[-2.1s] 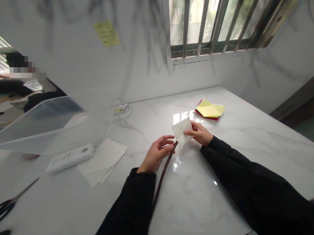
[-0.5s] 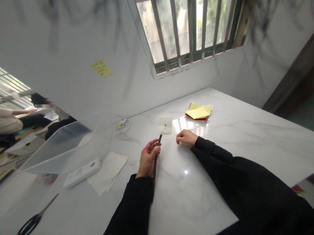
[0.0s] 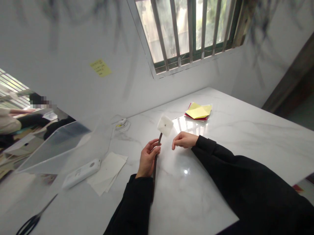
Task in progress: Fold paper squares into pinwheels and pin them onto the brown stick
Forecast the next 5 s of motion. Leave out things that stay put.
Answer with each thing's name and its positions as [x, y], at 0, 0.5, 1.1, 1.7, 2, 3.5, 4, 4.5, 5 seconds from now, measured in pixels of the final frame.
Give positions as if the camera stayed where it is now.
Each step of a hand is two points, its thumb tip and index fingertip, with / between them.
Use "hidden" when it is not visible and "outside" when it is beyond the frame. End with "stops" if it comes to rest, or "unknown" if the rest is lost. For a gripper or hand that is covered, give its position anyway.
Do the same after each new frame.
brown stick: [155, 166] [156, 165] [159, 163] stops

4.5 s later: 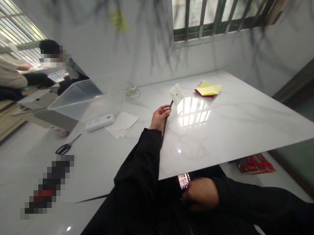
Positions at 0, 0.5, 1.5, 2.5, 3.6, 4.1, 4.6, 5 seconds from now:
brown stick: [165, 123] [165, 124] [164, 125] [173, 115] [179, 133] [177, 140] [175, 144] [171, 146]
white paper square: [177, 93] [176, 94] [178, 96] [149, 96] [155, 103] [160, 105] [164, 107] [165, 107]
small metal pin: [177, 94] [176, 94] [178, 96] [149, 97] [155, 103] [161, 106] [164, 108] [165, 109]
left hand: [172, 111]/[169, 106] [170, 110]/[168, 106] [172, 112]/[170, 108] [167, 110]/[163, 103] [153, 104]/[154, 101] [159, 103]/[161, 102] [163, 104]/[165, 103] [164, 105]/[165, 104]
right hand: [189, 207]/[183, 209] [190, 104]/[187, 103] [189, 107]/[186, 107] [172, 114]/[172, 118] [173, 130]/[174, 136] [167, 109]/[167, 113] [168, 111]/[166, 110] [169, 112]/[167, 110]

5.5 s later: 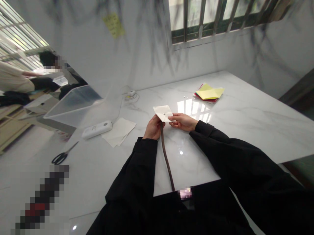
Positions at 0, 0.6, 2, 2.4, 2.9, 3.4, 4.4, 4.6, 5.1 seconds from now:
small metal pin: [165, 115] [169, 111] hidden hidden hidden [176, 113] [168, 115] hidden hidden
left hand: [162, 113]/[162, 113] [162, 113]/[161, 110] [170, 117]/[167, 115] [169, 117]/[166, 115] [169, 117]/[166, 116] [163, 115]/[160, 113] [154, 114]/[155, 114] [154, 114]/[155, 114] [155, 112]/[158, 115]
right hand: [167, 119]/[167, 117] [171, 114]/[172, 112] [167, 116]/[169, 116] [167, 118]/[170, 116] [169, 119]/[170, 118] [176, 115]/[176, 115] [172, 113]/[170, 115] [180, 103]/[178, 104] [172, 113]/[173, 108]

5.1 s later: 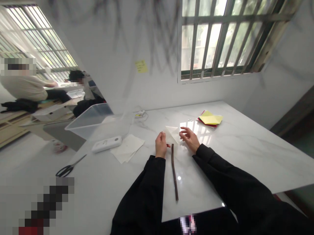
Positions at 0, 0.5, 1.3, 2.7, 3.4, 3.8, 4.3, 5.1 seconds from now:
white paper square: [172, 134] [173, 134] [174, 133] [139, 132] [133, 143] [132, 144] [133, 144] [132, 147]
left hand: [166, 131]/[168, 134] [172, 136]/[170, 134] [167, 140]/[161, 133] [128, 131]/[128, 129] [138, 154]/[138, 147] [135, 152]/[132, 146] [134, 152]/[133, 145] [157, 133]/[156, 133]
right hand: [181, 134]/[181, 128] [176, 139]/[181, 127] [182, 138]/[177, 129] [178, 138]/[175, 134] [180, 139]/[176, 137] [180, 139]/[176, 137] [180, 139]/[176, 137] [182, 135]/[179, 134]

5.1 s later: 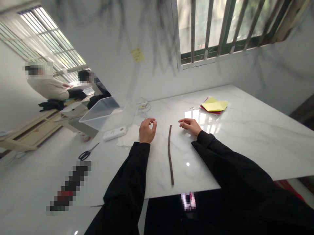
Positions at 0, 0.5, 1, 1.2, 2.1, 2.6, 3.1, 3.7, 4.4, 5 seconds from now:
yellow paper square: [214, 105] [214, 105] [214, 105] [216, 104] [195, 101] [157, 118] [166, 120] [171, 121] [167, 122] [171, 126]
left hand: [155, 122]/[155, 122] [160, 124]/[160, 131] [160, 123]/[160, 130] [160, 123]/[160, 130] [169, 122]/[170, 122] [161, 120]/[158, 118] [167, 121]/[165, 120] [164, 120]/[162, 117] [167, 124]/[165, 122] [169, 124]/[169, 123]
right hand: [181, 124]/[179, 122] [195, 113]/[193, 112] [217, 111]/[217, 107] [218, 110]/[217, 110] [198, 108]/[197, 111] [164, 130]/[164, 126] [174, 121]/[176, 121] [176, 124]/[177, 122] [174, 123]/[175, 124] [172, 126]/[174, 125]

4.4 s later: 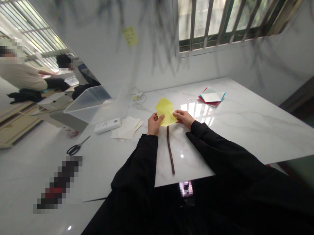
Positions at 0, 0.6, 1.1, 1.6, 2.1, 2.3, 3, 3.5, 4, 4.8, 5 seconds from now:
yellow paper square: [166, 112] [169, 116] [170, 117] [170, 118] [176, 110] [175, 109] [171, 112] [164, 111] [163, 109] [170, 109] [170, 109]
left hand: [165, 115]/[162, 114] [166, 114]/[166, 114] [169, 117]/[168, 116] [170, 118]/[169, 116] [171, 123]/[171, 114] [173, 119]/[171, 118] [172, 117]/[165, 110] [166, 114]/[162, 111] [164, 113]/[161, 111] [167, 114]/[165, 115] [168, 113]/[165, 116]
right hand: [172, 113]/[172, 116] [170, 117]/[171, 117] [170, 119]/[171, 119] [170, 119]/[171, 120] [176, 111]/[176, 113] [174, 112]/[175, 113] [170, 116]/[171, 118] [170, 119]/[173, 123] [170, 117]/[171, 123] [171, 115]/[172, 118] [171, 115]/[172, 118]

